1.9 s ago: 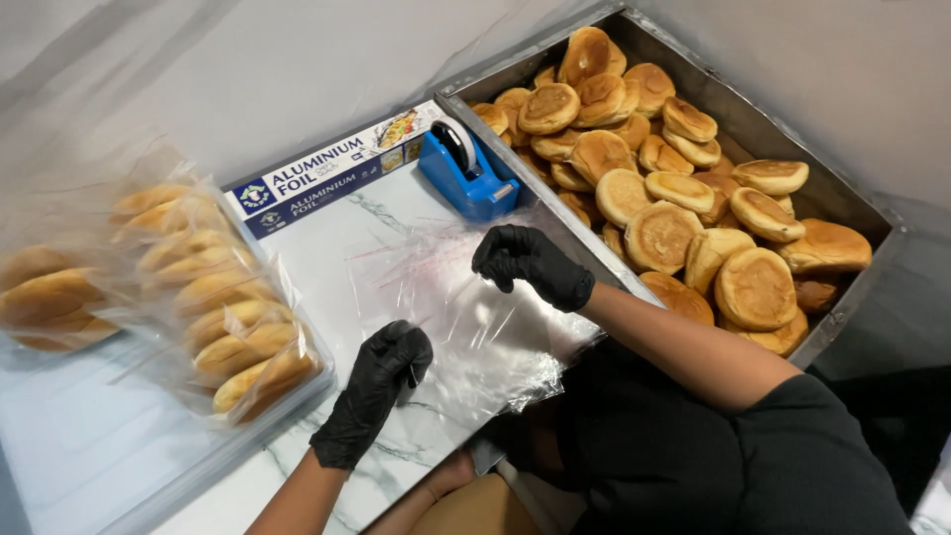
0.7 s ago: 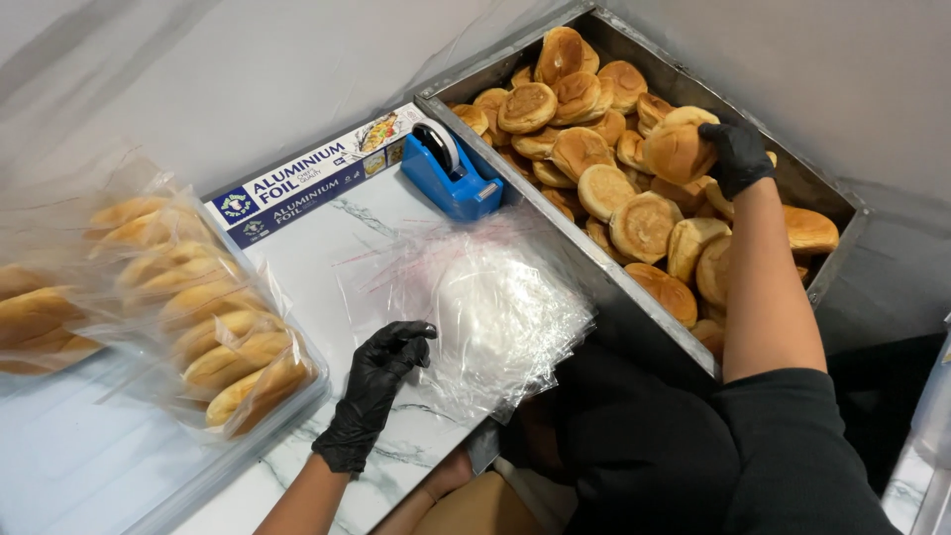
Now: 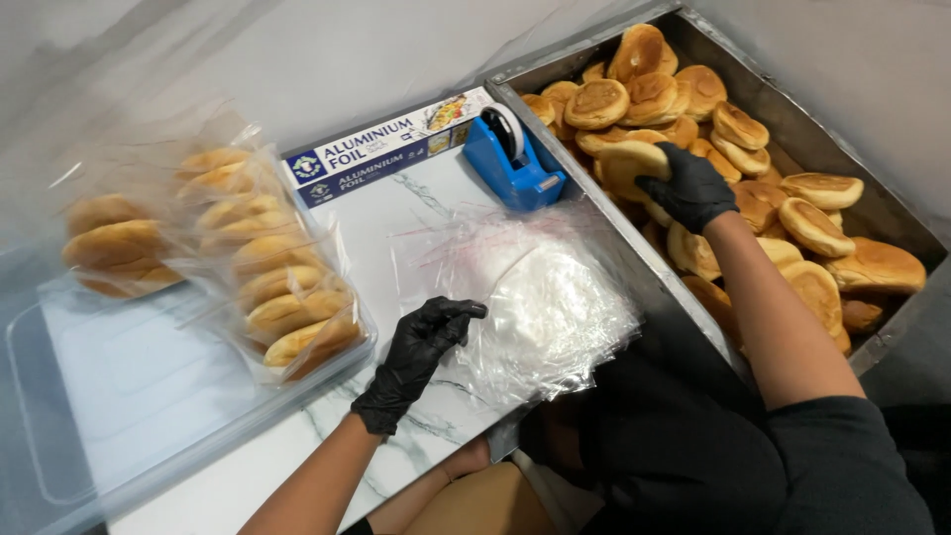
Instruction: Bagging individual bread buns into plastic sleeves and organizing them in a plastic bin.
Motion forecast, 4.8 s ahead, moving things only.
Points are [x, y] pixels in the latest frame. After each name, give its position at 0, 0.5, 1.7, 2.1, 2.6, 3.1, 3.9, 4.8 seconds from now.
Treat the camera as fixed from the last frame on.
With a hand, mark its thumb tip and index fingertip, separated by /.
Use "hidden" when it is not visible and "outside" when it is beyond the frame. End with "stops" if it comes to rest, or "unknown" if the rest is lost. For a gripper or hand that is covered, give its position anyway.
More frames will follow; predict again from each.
golden bread bun: [632, 169] [647, 162] [451, 252] [492, 287] [495, 298] [500, 360] [465, 262] [459, 281]
clear plastic sleeve: [508, 340] [501, 331] [504, 330] [504, 330] [502, 334] [503, 364] [478, 257] [486, 268]
left hand: [466, 315]/[475, 305] [455, 309]/[466, 306] [465, 306]/[470, 304] [453, 299]/[454, 302] [445, 294]/[448, 306] [458, 297]/[461, 308] [468, 305]/[450, 260] [467, 304]/[436, 254]
right hand: [643, 181]/[654, 142] [645, 167]/[661, 133] [456, 260]/[442, 206] [493, 269]/[461, 222] [507, 305]/[480, 249] [504, 357]/[467, 321] [490, 256]/[488, 212] [547, 235]/[506, 206]

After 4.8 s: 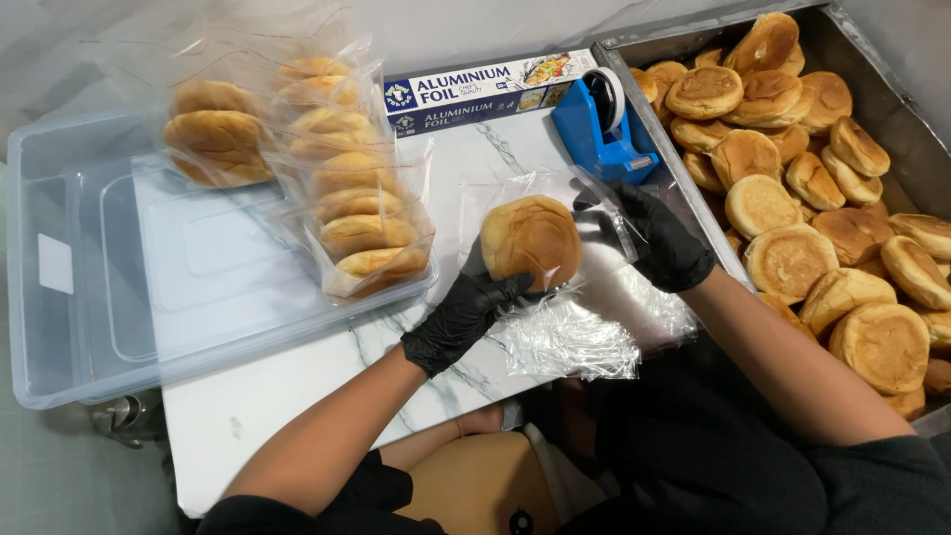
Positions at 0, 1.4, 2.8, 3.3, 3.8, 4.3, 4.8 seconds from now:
golden bread bun: [530, 244] [533, 274] [534, 256] [532, 254] [511, 237] [526, 234] [539, 241]
clear plastic sleeve: [557, 238] [562, 263] [562, 244] [560, 236] [534, 217] [543, 212] [552, 222]
left hand: [531, 269]/[508, 213] [529, 263]/[525, 217] [528, 257]/[520, 223] [525, 254]/[518, 224] [504, 238]/[499, 216] [503, 235]/[502, 217] [514, 242]/[511, 214]
right hand: [635, 216]/[590, 179] [564, 234]/[553, 224] [591, 204]/[573, 197] [627, 187]/[600, 215] [576, 286]/[555, 267] [626, 182]/[601, 193] [569, 204]/[556, 194]

